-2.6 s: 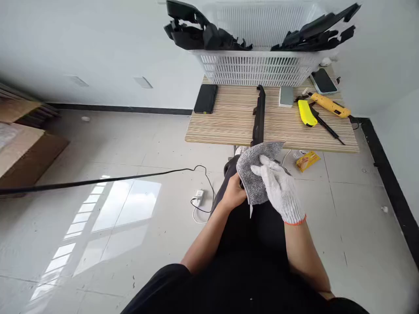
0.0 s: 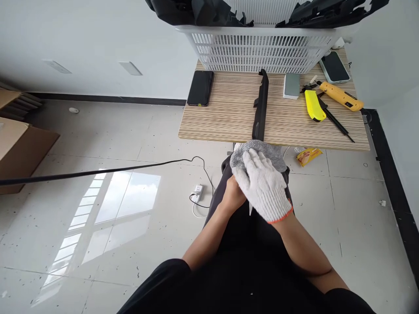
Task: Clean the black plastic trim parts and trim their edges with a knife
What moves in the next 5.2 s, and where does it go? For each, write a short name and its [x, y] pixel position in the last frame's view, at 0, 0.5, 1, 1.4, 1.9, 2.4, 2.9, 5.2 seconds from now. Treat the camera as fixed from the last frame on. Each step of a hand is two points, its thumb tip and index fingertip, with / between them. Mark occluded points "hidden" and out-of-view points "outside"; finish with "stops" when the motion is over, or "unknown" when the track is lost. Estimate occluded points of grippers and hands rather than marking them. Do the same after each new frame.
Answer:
grey cleaning cloth: [257, 160] [256, 145] [258, 143] [258, 144] [259, 145] [259, 145] [260, 148] hidden
left hand: [254, 182]/[250, 179] [258, 182]/[254, 169] stops
right hand: [237, 168]/[246, 152] [236, 132]/[246, 138] [232, 136]/[245, 135] [235, 134]/[246, 136] [240, 136]/[248, 138] [238, 142]/[248, 133] [241, 139]/[250, 134] unknown

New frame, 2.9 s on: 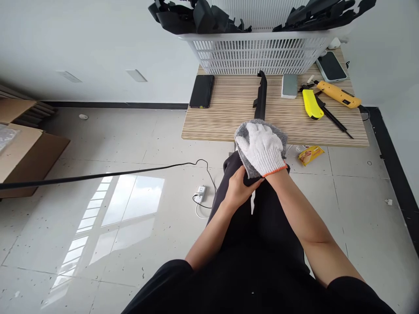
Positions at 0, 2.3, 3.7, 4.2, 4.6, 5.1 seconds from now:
grey cleaning cloth: [259, 146] hidden [262, 173] [263, 171] [266, 176] [264, 171]
left hand: [260, 179]/[254, 169] [261, 181]/[256, 169] [258, 187]/[258, 179] [260, 189]/[259, 177] [261, 189]/[260, 172] [260, 188]/[258, 172]

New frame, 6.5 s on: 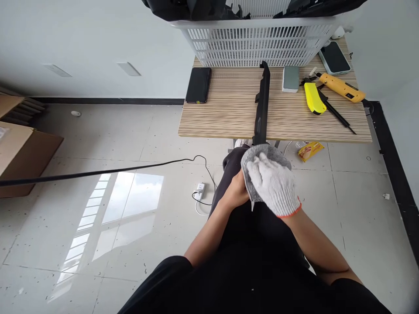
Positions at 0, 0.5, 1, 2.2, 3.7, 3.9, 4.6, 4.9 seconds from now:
grey cleaning cloth: [263, 168] [265, 165] [264, 169] [266, 156] [263, 148] [262, 145] [256, 166] [248, 163]
left hand: [262, 186]/[258, 165] [261, 186]/[256, 162] [263, 189]/[259, 167] [258, 184]/[251, 158] [259, 183]/[246, 154] [259, 183]/[247, 151] [259, 186]/[241, 156] [246, 175]/[243, 164]
right hand: [254, 162]/[256, 156] [253, 164]/[257, 154] [253, 173]/[256, 159] [253, 160]/[259, 145] [251, 158]/[253, 139] [252, 153]/[254, 133] [252, 179]/[250, 160] [238, 185]/[234, 164]

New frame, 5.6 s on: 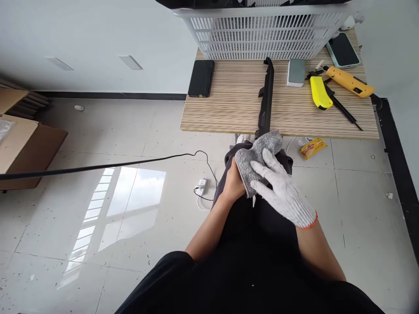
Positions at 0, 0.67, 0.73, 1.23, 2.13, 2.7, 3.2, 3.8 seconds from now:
grey cleaning cloth: [257, 161] [251, 159] [260, 153] [250, 160] [259, 148] [246, 155] [246, 154] [259, 132]
right hand: [254, 182]/[250, 163] [252, 173]/[247, 162] [253, 171]/[250, 160] [250, 173]/[245, 165] [253, 168]/[252, 150] [243, 167]/[237, 152] [234, 164]/[237, 144] [242, 130]/[253, 111]

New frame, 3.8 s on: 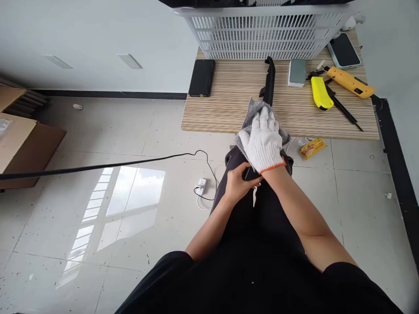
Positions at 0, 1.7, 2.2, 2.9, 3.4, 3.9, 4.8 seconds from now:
grey cleaning cloth: [260, 132] [258, 144] [264, 113] [267, 84] [260, 144] [257, 153] [268, 104]
right hand: [243, 129]/[254, 111] [250, 128]/[254, 130] [260, 106]/[263, 94] [268, 76]/[277, 60] [262, 138]/[269, 121] [258, 147]/[265, 129] [269, 91]/[279, 82]

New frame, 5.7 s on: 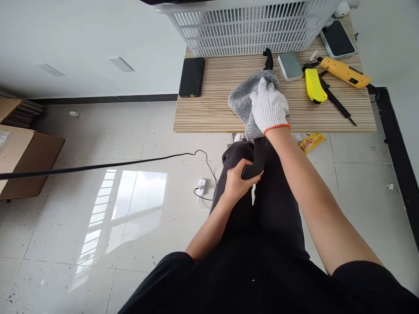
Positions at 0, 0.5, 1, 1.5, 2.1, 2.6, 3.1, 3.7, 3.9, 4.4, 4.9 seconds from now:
long black plastic trim part: [262, 121] [262, 120] [261, 119] [261, 120] [263, 118] [262, 123] [264, 118] [254, 122] [254, 119] stops
grey cleaning cloth: [254, 102] [250, 127] [253, 102] [256, 83] [252, 120] [255, 90] [259, 77] [247, 128] [245, 123] [240, 90] [242, 79]
left hand: [262, 173]/[252, 170] [261, 173]/[254, 167] [262, 173]/[253, 171] [262, 174]/[254, 171] [262, 174]/[254, 170] [263, 174]/[254, 170] [264, 174]/[256, 170] [270, 179]/[258, 171] [268, 176]/[257, 168] [266, 174]/[256, 168] [264, 174]/[256, 168]
right hand: [254, 94]/[263, 79] [250, 118]/[256, 110] [254, 89]/[261, 79] [255, 66]/[264, 63] [253, 108]/[258, 99] [256, 73]/[259, 67] [256, 63]/[262, 60] [247, 122]/[248, 102] [248, 116]/[249, 98] [239, 79]/[241, 62] [227, 54]/[233, 66]

